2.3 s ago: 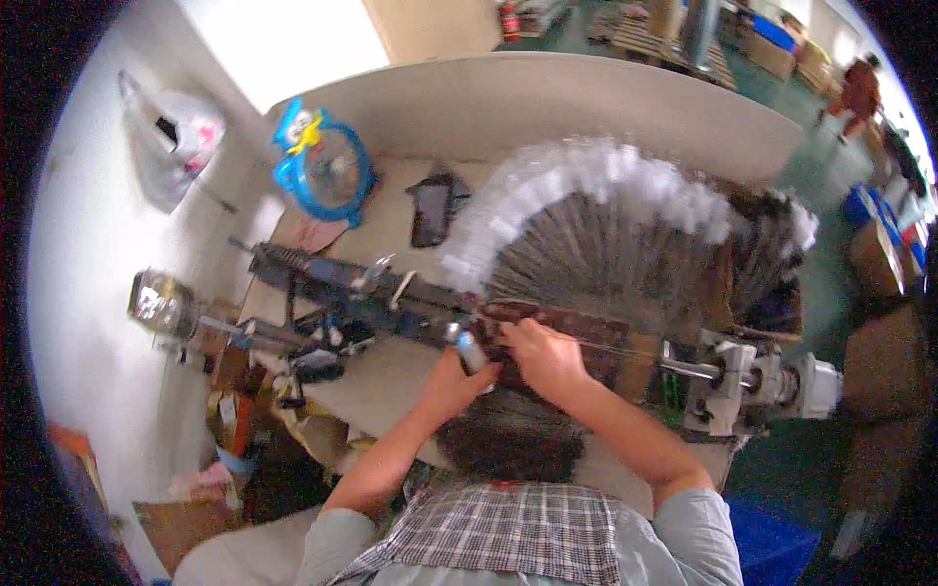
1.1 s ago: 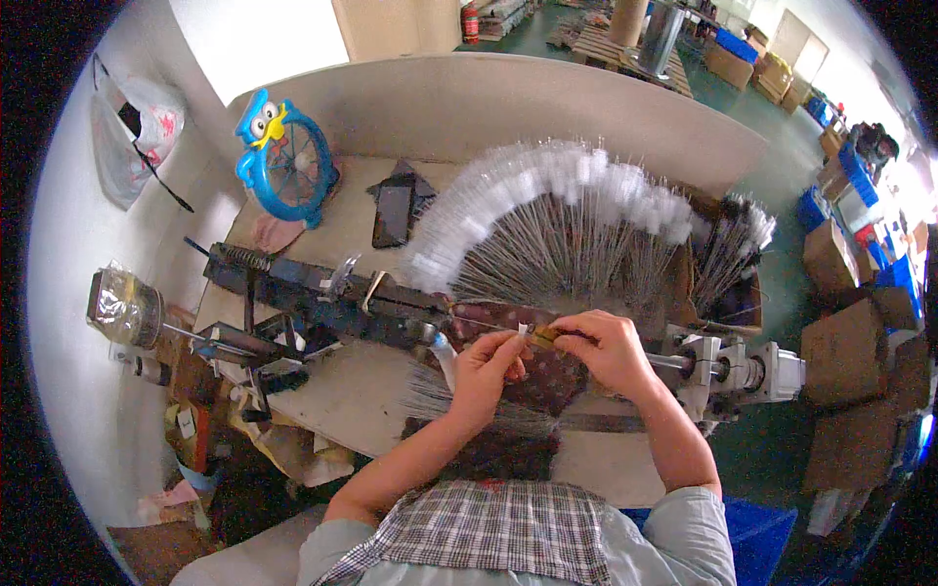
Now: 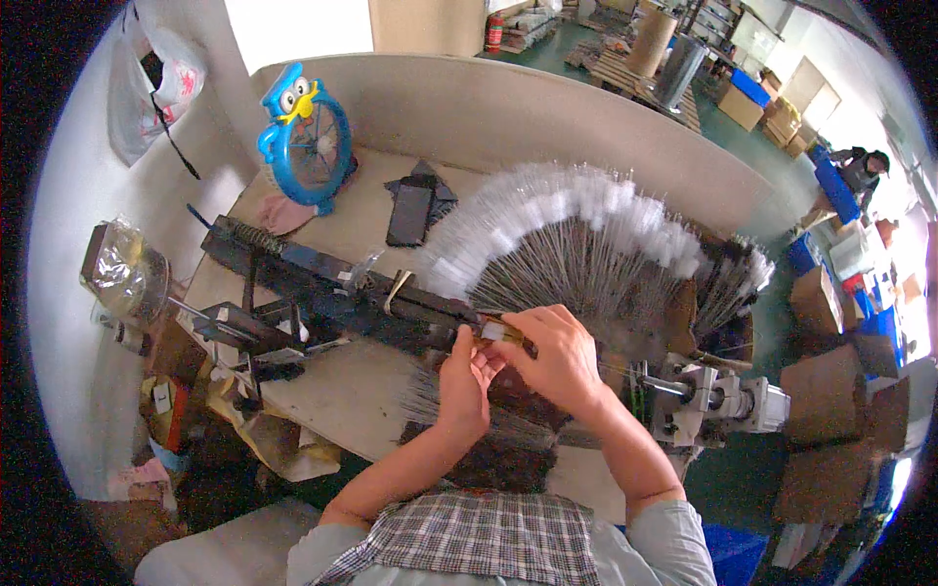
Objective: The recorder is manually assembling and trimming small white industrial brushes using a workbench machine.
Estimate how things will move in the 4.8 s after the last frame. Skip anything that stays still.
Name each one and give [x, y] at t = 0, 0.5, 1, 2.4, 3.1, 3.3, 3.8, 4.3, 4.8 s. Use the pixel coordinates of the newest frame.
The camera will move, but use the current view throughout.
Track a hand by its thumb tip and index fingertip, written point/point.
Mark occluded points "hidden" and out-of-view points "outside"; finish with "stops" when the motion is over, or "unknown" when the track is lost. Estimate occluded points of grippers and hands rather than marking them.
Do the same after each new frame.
white clamp lever handle: [499, 366] [499, 366] [499, 366] [499, 366] [499, 366] [499, 366] [499, 366] [499, 366] [400, 349]
small yellow bristle holder tool: [501, 331] [500, 323] hidden [505, 323] [507, 334] [507, 350] stops
white bristle tuft: [491, 333] [496, 329] [497, 332] [505, 330] [526, 331] [532, 341] stops
left hand: [457, 326]/[495, 332] [484, 338]/[484, 334] [484, 335]/[486, 348] [494, 337]/[493, 333] [465, 331]/[484, 325] [467, 355]/[481, 343] [231, 382]/[243, 380] [377, 392]/[383, 383] [383, 363]/[424, 383]
right hand: [504, 345]/[510, 323] [511, 351]/[503, 329] [510, 349]/[505, 327] [521, 351]/[520, 334] [541, 356]/[543, 346] [556, 387]/[554, 374] [550, 420]/[554, 418] [575, 424]/[568, 414] [626, 417]/[618, 404]

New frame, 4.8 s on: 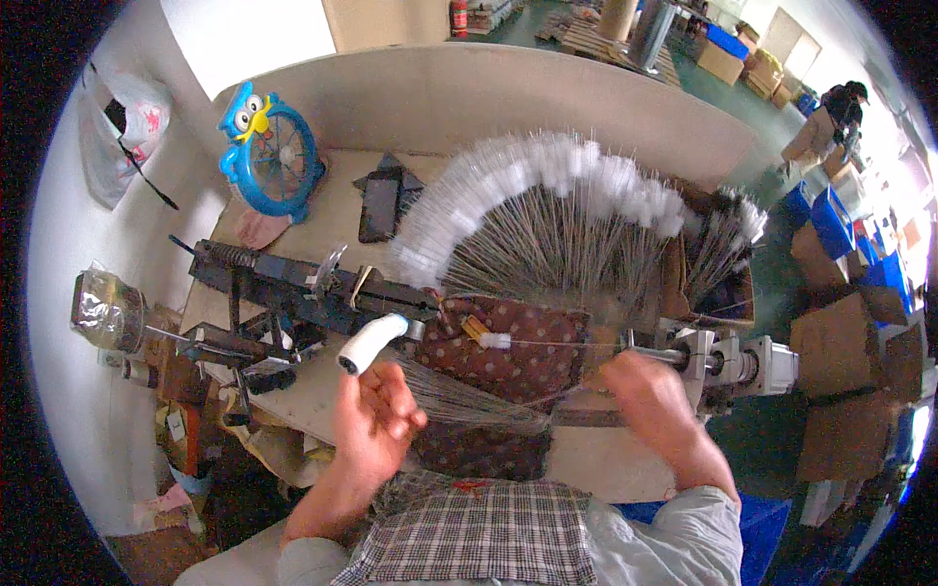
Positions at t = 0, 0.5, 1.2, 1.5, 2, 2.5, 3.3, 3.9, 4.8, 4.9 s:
white clamp lever handle: [371, 343] [445, 360] [421, 354] [350, 333] [453, 360] stops
small yellow bristle holder tool: [475, 330] [475, 330] hidden hidden hidden hidden [526, 329] [518, 328] hidden hidden
white bristle tuft: hidden hidden hidden hidden hidden hidden [425, 357] [465, 313] [466, 317] [458, 321]
thin wire brush stem: [560, 344] [528, 339] hidden hidden hidden hidden hidden hidden hidden hidden
thin wire brush stem: [564, 393] [593, 246] [591, 339] [566, 335] [594, 340] [495, 320] stops
left hand: [353, 359]/[393, 375] [598, 346]/[599, 331] [462, 365]/[473, 375] [353, 334]/[387, 351] [461, 353]/[458, 351] [432, 361]/[420, 352] [419, 366]/[427, 367] [468, 324]/[479, 326] [439, 320]/[464, 318] [451, 321]/[468, 319]
right hand: [620, 393]/[609, 380] [639, 315]/[634, 297] [462, 327]/[470, 320] [452, 318]/[459, 315] [477, 318]/[476, 309] [475, 354]/[472, 328] [541, 339]/[539, 323] [537, 335]/[537, 320] [469, 331]/[472, 305] [476, 331]/[473, 309]

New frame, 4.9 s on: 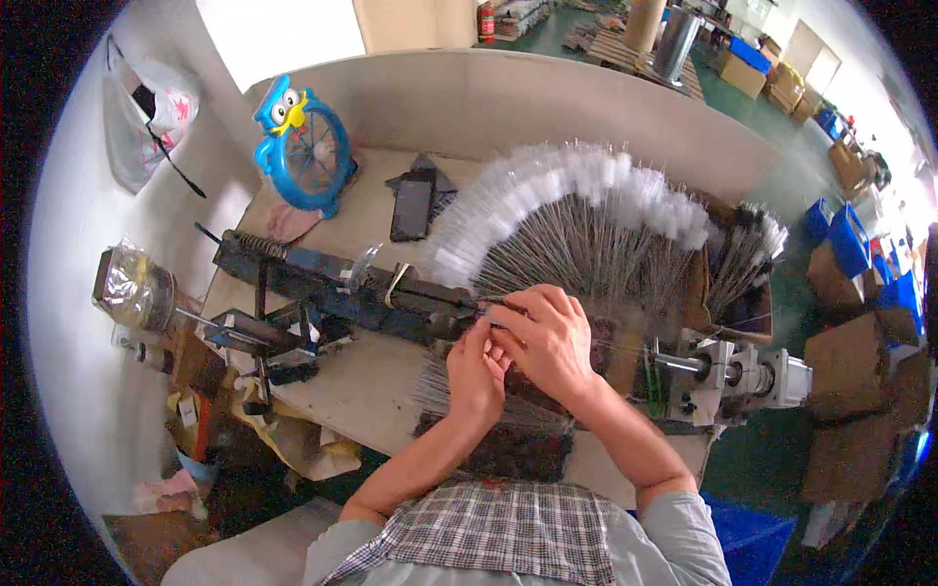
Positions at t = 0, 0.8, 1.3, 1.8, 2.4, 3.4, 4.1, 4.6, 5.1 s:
white clamp lever handle: [478, 359] [478, 359] [478, 359] [478, 359] [478, 359] [478, 359] [478, 359] [416, 341] [423, 339]
small yellow bristle holder tool: hidden [497, 308] [500, 310] [501, 310] [499, 306] [503, 327] stops
white bristle tuft: [485, 321] [494, 316] [492, 318] [499, 317] [494, 314] [526, 317] [526, 317] [526, 317] [527, 337]
thin wire brush stem: [587, 337] [587, 337] [587, 337] [587, 337] [587, 337] [587, 337] [587, 337] [587, 337] [559, 334]
thin wire brush stem: hidden hidden hidden hidden hidden hidden hidden [540, 403] [608, 271]
left hand: [478, 321]/[495, 320] [485, 321]/[491, 323] [489, 323]/[497, 316] [474, 321]/[491, 316] [497, 324]/[501, 316] [353, 372]/[365, 367] [344, 383]/[357, 378] [393, 339]/[438, 361] [630, 354]/[635, 330]
right hand: [504, 331]/[502, 309] [511, 333]/[506, 310] [515, 335]/[512, 311] [506, 327]/[509, 297] [519, 331]/[516, 311] [562, 404]/[558, 391] [598, 412]/[592, 402] [596, 421]/[592, 401] [673, 335]/[665, 321]

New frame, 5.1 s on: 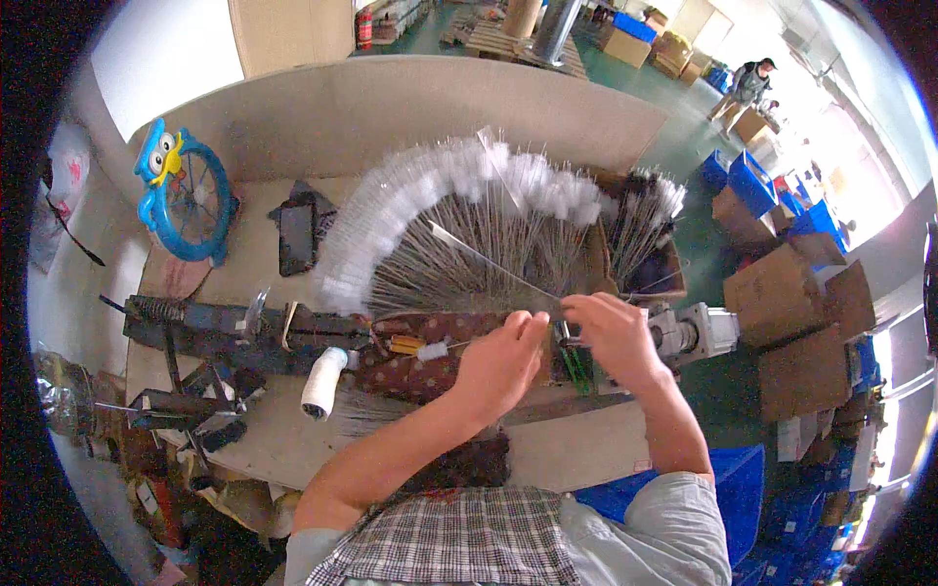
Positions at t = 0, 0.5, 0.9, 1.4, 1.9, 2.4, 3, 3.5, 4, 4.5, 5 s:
white clamp lever handle: [324, 382] [324, 382] [324, 382] [389, 386] [376, 380] stops
small yellow bristle holder tool: [406, 346] hidden hidden hidden hidden [413, 363] [450, 329] [401, 315] [406, 335] [400, 334] [394, 332]
white bristle tuft: hidden hidden hidden hidden hidden [247, 399] [428, 339] [385, 335] stops
thin wire brush stem: [501, 267] [473, 335] [497, 343] [523, 343] [487, 341] stops
left hand: [541, 347]/[540, 322] [442, 297]/[442, 282] [352, 404]/[360, 403] [395, 381]/[385, 383] [397, 384]/[382, 380] [240, 407]/[253, 408] [424, 357]/[432, 358] [386, 348]/[395, 346] [371, 338]/[405, 339] [387, 344]/[395, 343] [392, 349]/[394, 345]
right hand: [582, 319]/[570, 308] [523, 346]/[523, 335] [381, 344]/[386, 342] [395, 346]/[395, 336] [412, 360]/[400, 344] [437, 366]/[414, 352] [467, 336]/[466, 318] [417, 326]/[419, 317] [411, 336]/[410, 322] [413, 352]/[402, 333] [419, 353]/[407, 334]

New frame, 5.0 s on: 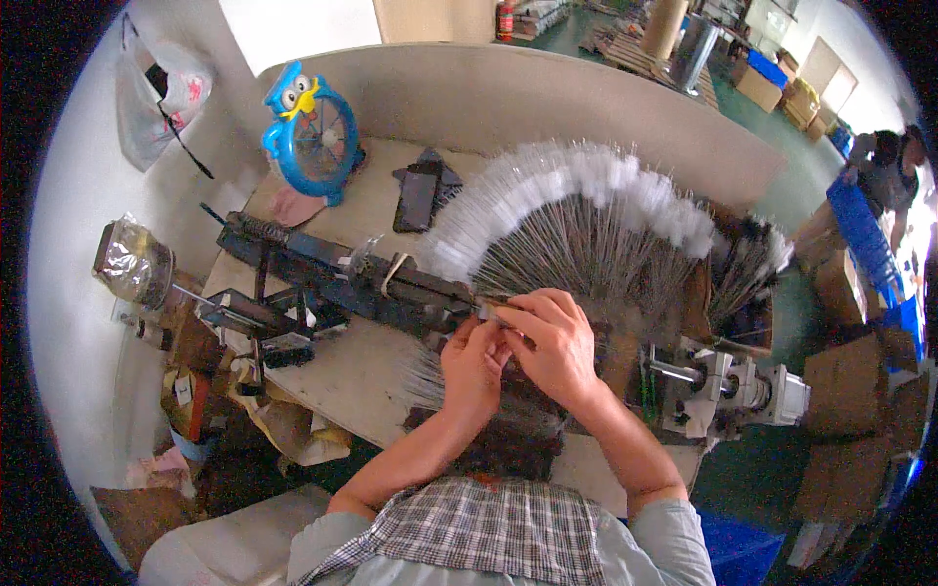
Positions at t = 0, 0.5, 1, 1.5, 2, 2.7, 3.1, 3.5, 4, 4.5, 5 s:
white clamp lever handle: [463, 350] [463, 350] [463, 350] [463, 350] [463, 350] [463, 350] [463, 350] [463, 350] [475, 359] [415, 333] [415, 333]
small yellow bristle holder tool: [494, 306] [500, 308] [499, 306] [496, 302] [497, 304] [493, 317] [499, 330] stops
white bristle tuft: [487, 312] [494, 315] [495, 313] [486, 307] [494, 310] [513, 313] [549, 320] [549, 320] [549, 320] [549, 320] [517, 347]
thin wire brush stem: [586, 342] [586, 342] [586, 342] [586, 342] [586, 342] [586, 342] [586, 342] [586, 342] [586, 342] [586, 342] [540, 348]
thin wire brush stem: hidden hidden hidden hidden hidden hidden hidden hidden [528, 399] [526, 394] [538, 371]
left hand: [486, 322]/[489, 319] [486, 321]/[494, 315] [487, 321]/[490, 318] [486, 314]/[492, 314] [485, 315]/[489, 319] [440, 313]/[489, 308] [369, 362]/[379, 353] [224, 366]/[232, 362] [448, 362]/[456, 352] [425, 355]/[461, 372] [600, 352]/[602, 346]
right hand: [512, 333]/[506, 310] [518, 334]/[519, 307] [501, 329]/[505, 304] [509, 331]/[504, 308] [515, 334]/[518, 312] [540, 346]/[541, 334] [550, 415]/[548, 402] [555, 413]/[552, 404] [574, 414]/[575, 406] [578, 406]/[573, 398] [576, 424]/[572, 416]

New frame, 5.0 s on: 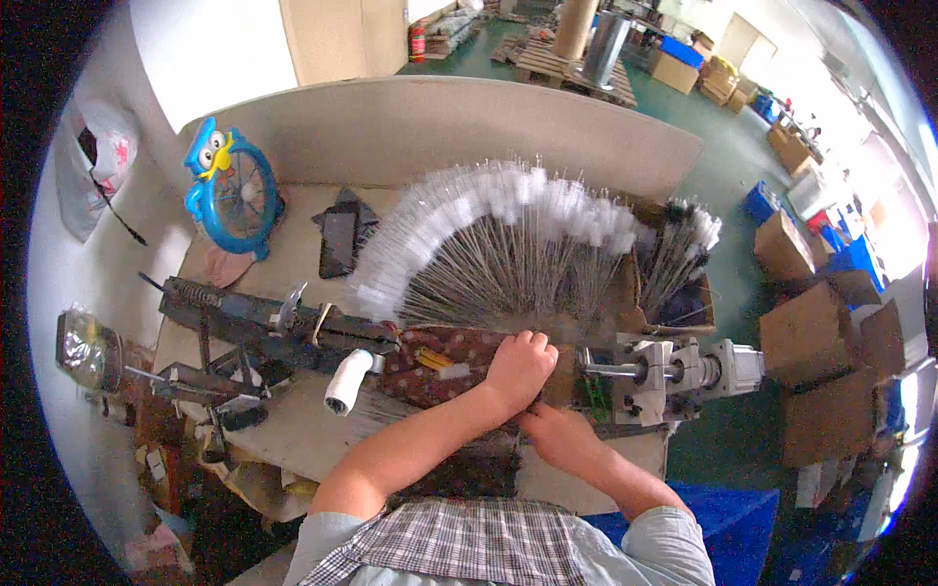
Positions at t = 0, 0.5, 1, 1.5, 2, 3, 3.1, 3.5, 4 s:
white clamp lever handle: [347, 382] [347, 382] [347, 382] [347, 382] [409, 386] [400, 386] stops
small yellow bristle holder tool: [434, 360] [434, 360] [434, 360] hidden hidden [444, 384] [445, 383] [467, 363] [479, 345]
white bristle tuft: hidden hidden hidden hidden hidden [266, 389] [270, 387] [353, 390] [471, 350]
thin wire brush stem: [482, 391] [489, 364] [497, 336] [545, 356] [538, 356] [483, 347] stops
left hand: [540, 361]/[541, 355] [497, 366]/[499, 351] [454, 432]/[465, 419] [400, 406]/[406, 400] [416, 382]/[403, 388] [268, 395]/[284, 400] [266, 391]/[279, 393] [351, 403]/[358, 403] [465, 355]/[474, 353]
right hand: [531, 434]/[525, 427] [546, 393]/[545, 390] [570, 365]/[566, 353] [413, 349]/[418, 344] [408, 347]/[414, 336] [463, 386]/[452, 378] [465, 387]/[450, 375] [484, 369]/[473, 353] [498, 355]/[495, 342]

